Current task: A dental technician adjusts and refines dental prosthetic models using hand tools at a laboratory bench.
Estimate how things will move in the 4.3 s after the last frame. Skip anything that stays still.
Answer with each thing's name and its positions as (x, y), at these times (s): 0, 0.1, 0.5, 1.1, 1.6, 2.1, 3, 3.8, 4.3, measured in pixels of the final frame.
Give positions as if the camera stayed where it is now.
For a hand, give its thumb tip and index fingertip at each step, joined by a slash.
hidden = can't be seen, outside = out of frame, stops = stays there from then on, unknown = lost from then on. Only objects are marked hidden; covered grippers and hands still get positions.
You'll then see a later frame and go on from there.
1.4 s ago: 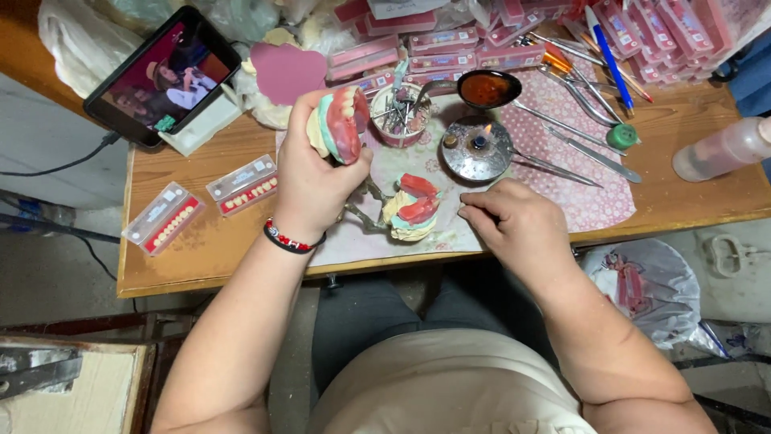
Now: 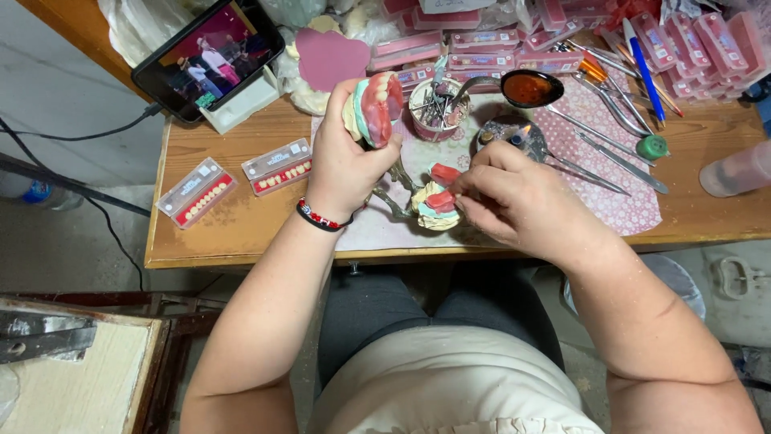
metal dental articulator with upper and lower denture models: (401, 172) (400, 173) (386, 167) (382, 164) (380, 165) (383, 162) stops
left hand: (400, 137)/(379, 92) (400, 137)/(375, 88) (372, 144)/(352, 105) (374, 147)/(337, 99) (383, 201)/(386, 186) (395, 199)/(398, 195) (390, 205)/(391, 196) (400, 206)/(398, 194) (399, 203)/(398, 195)
right hand: (461, 201)/(458, 187) (458, 202)/(446, 182) (437, 238)/(437, 154) (417, 235)/(424, 172) (418, 233)/(425, 167) (413, 236)/(423, 170) (411, 233)/(423, 171) stops

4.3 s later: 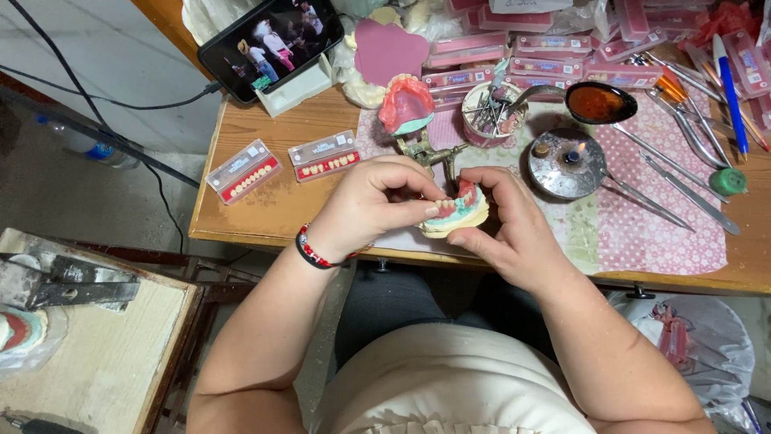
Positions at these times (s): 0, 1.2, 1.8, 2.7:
left hand: (441, 208)/(441, 200) (435, 204)/(432, 206) (433, 215)/(437, 206) (430, 219)/(433, 206)
right hand: (446, 238)/(467, 174) (444, 237)/(466, 177) (431, 250)/(463, 190) (439, 249)/(461, 190)

